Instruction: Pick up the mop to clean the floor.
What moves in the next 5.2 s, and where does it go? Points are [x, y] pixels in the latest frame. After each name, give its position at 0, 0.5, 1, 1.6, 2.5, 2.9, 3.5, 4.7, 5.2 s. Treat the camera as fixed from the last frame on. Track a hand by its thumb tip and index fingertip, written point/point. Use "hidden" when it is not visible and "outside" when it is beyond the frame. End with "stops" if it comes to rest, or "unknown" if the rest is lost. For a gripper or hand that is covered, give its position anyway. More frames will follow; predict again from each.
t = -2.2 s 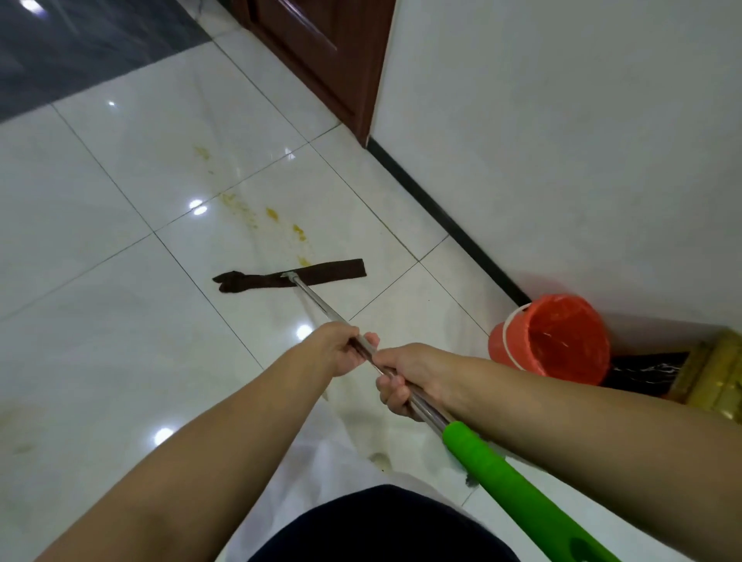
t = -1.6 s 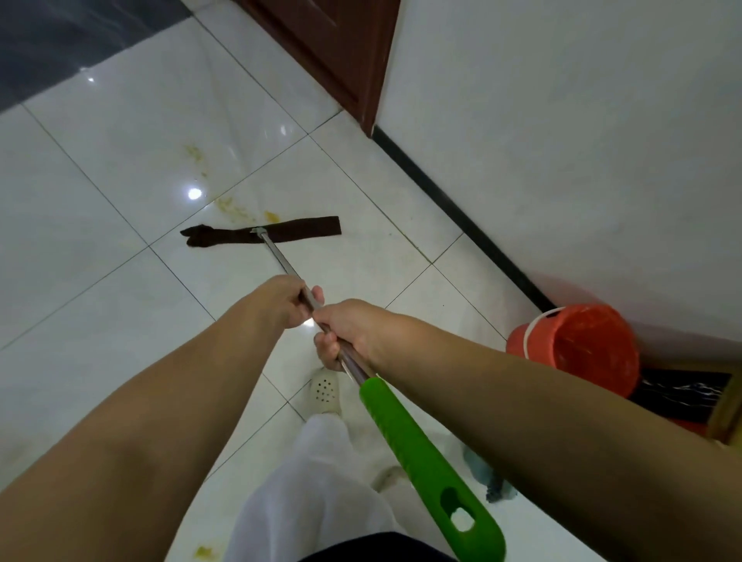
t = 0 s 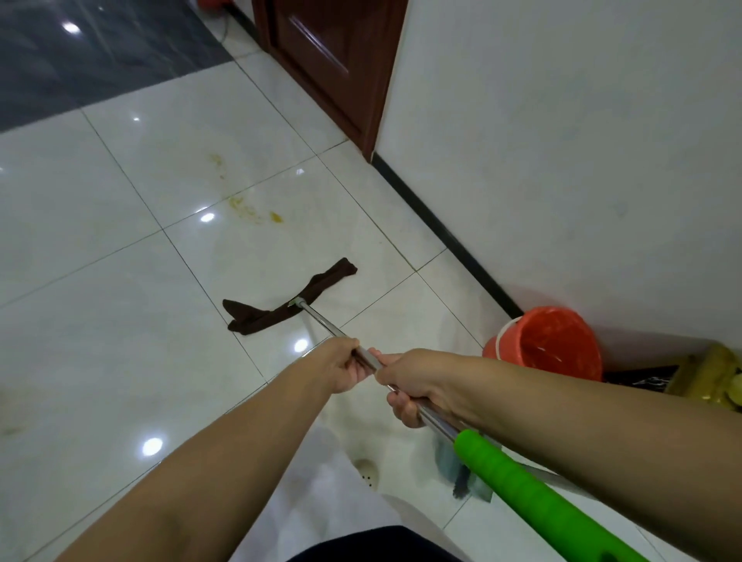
flat mop with green grip and brown cloth: [347, 340] [290, 263] [257, 198] [261, 154] [262, 102] [283, 74] [187, 47] [175, 184] [169, 209]
left hand: [359, 342]/[366, 349] [295, 267]/[300, 269] [267, 208]/[274, 216] [279, 169]/[283, 166] [265, 112]/[272, 119] [292, 93]/[297, 90] [203, 67]/[206, 66] [202, 206]/[211, 219] [202, 229]/[197, 231]
right hand: [381, 368]/[367, 352] [310, 276]/[301, 264] [275, 201]/[261, 196] [292, 154]/[277, 155] [282, 89]/[271, 93] [305, 57]/[290, 62] [201, 31]/[193, 40] [144, 195]/[146, 172] [148, 228]/[156, 202]

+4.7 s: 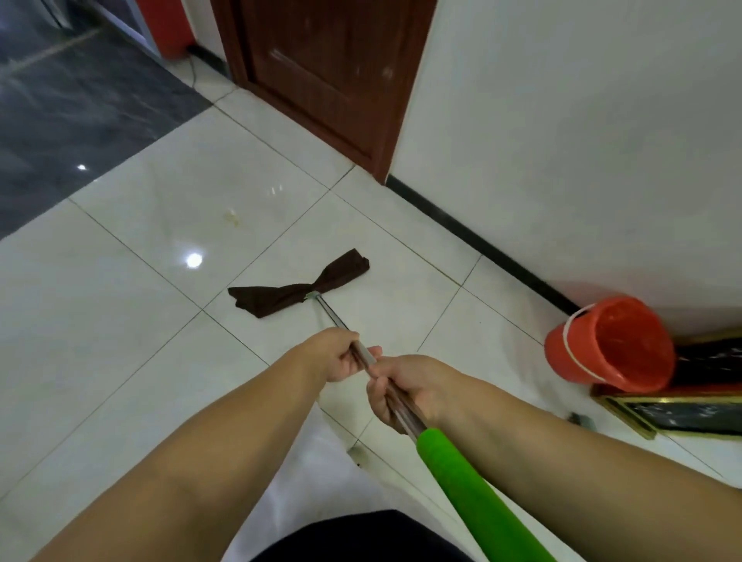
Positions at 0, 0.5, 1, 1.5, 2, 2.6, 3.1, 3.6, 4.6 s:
flat mop with green grip and brown cloth: [350, 335] [370, 374] [262, 294] [177, 188] [134, 141] [196, 160] [207, 141] [144, 120] outside
left hand: [359, 337]/[361, 343] [377, 369]/[382, 376] [275, 298]/[280, 302] [194, 198]/[204, 208] [154, 159]/[158, 163] [223, 179]/[229, 185] [231, 157]/[237, 161] [167, 136]/[170, 132] outside
right hand: [365, 379]/[374, 360] [395, 422]/[396, 391] [281, 320]/[273, 296] [184, 193]/[177, 180] [139, 151]/[130, 135] [206, 165]/[203, 155] [222, 141]/[207, 132] [164, 112]/[152, 108] outside

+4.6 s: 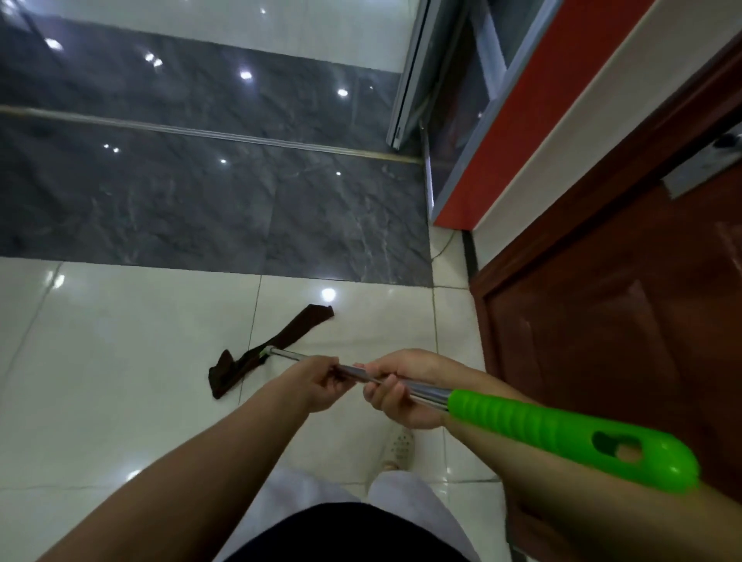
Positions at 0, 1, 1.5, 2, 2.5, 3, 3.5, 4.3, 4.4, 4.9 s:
flat mop with green grip and brown cloth: [332, 367] [354, 217] [316, 192] [332, 188] [359, 273] [379, 389] [365, 331] [312, 128] [309, 117] [298, 81]
left hand: [342, 363]/[351, 373] [351, 224]/[367, 219] [316, 195]/[321, 184] [323, 208]/[325, 193] [351, 290]/[350, 273] [368, 401]/[365, 390] [354, 341]/[348, 337] [297, 148]/[295, 136] [292, 137]/[290, 125] [275, 102]/[275, 86]
right hand: [362, 377]/[356, 383] [392, 186]/[380, 198] [340, 148]/[328, 168] [334, 148]/[338, 146] [362, 232]/[358, 256] [382, 348]/[384, 347] [364, 288]/[367, 295] [302, 77]/[310, 90] [297, 64]/[304, 76] [276, 15]/[285, 33]

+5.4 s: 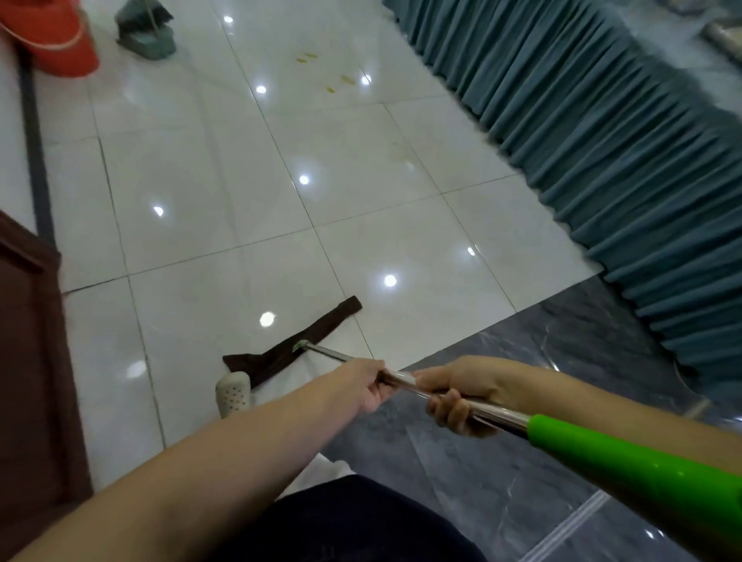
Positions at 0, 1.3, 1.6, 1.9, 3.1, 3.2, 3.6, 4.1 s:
flat mop with green grip and brown cloth: [371, 369] [189, 191] [150, 149] [136, 113] outside outside outside outside
left hand: [384, 366]/[394, 371] [210, 208]/[217, 213] [175, 174]/[177, 170] [163, 143]/[173, 144] [92, 10]/[91, 2] [84, 0]/outside outside outside
right hand: [412, 386]/[407, 398] [191, 196]/[191, 195] [141, 148]/[139, 144] [126, 99]/[121, 89] outside outside outside outside

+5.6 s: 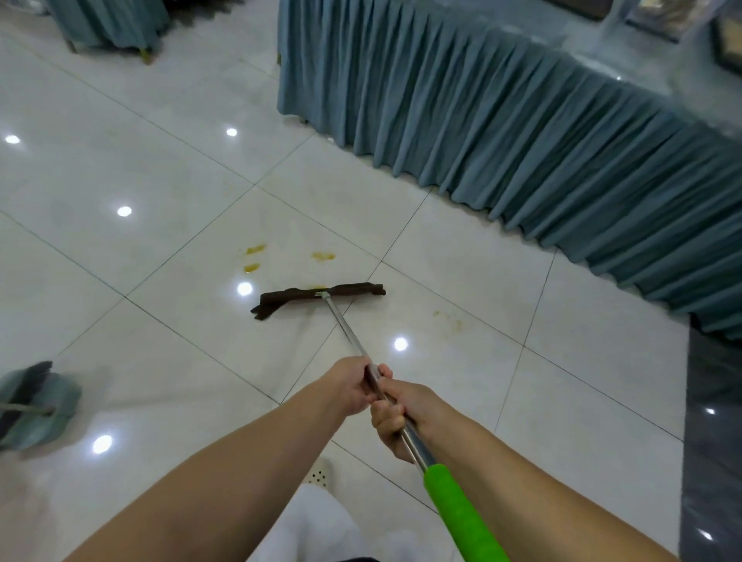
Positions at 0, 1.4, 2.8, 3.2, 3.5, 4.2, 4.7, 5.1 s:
flat mop with green grip and brown cloth: [364, 357] [400, 233] [542, 216] [567, 226] [528, 222] [454, 241] [551, 257] [653, 278]
left hand: [370, 369]/[379, 369] [401, 250]/[405, 242] [527, 229]/[541, 226] [550, 239]/[565, 234] [514, 236]/[523, 230] [442, 254]/[449, 246] [533, 270]/[541, 263] [637, 290]/[642, 282]
right hand: [371, 382]/[375, 394] [416, 244]/[408, 235] [568, 218]/[570, 204] [609, 230]/[616, 228] [566, 230]/[565, 219] [482, 251]/[480, 239] [583, 260]/[589, 249] [693, 285]/[702, 279]

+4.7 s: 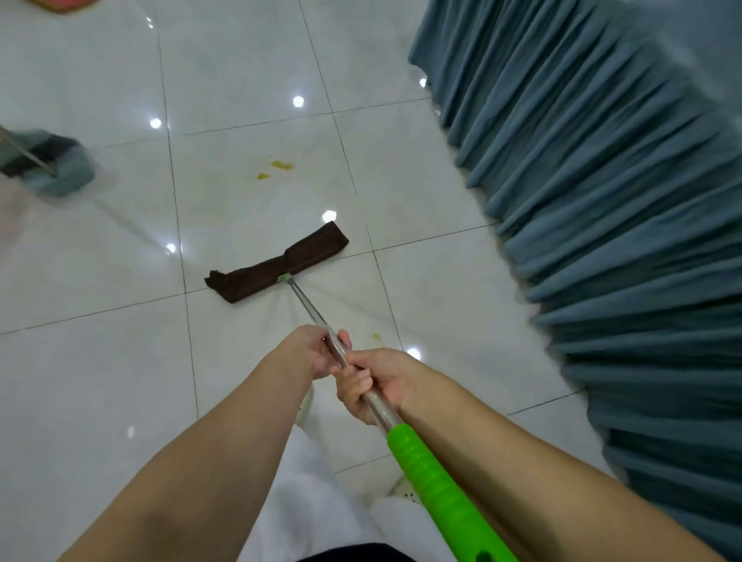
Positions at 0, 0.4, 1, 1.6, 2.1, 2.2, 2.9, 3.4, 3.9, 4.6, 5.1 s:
flat mop with green grip and brown cloth: [329, 331] [439, 483] outside outside outside outside outside [457, 535] outside outside outside
left hand: [331, 336]/[341, 335] [434, 481]/[446, 477] outside outside outside outside outside [442, 515]/[457, 522] outside outside outside
right hand: [336, 362]/[338, 352] [465, 550]/[472, 556] outside outside outside outside outside outside outside outside outside

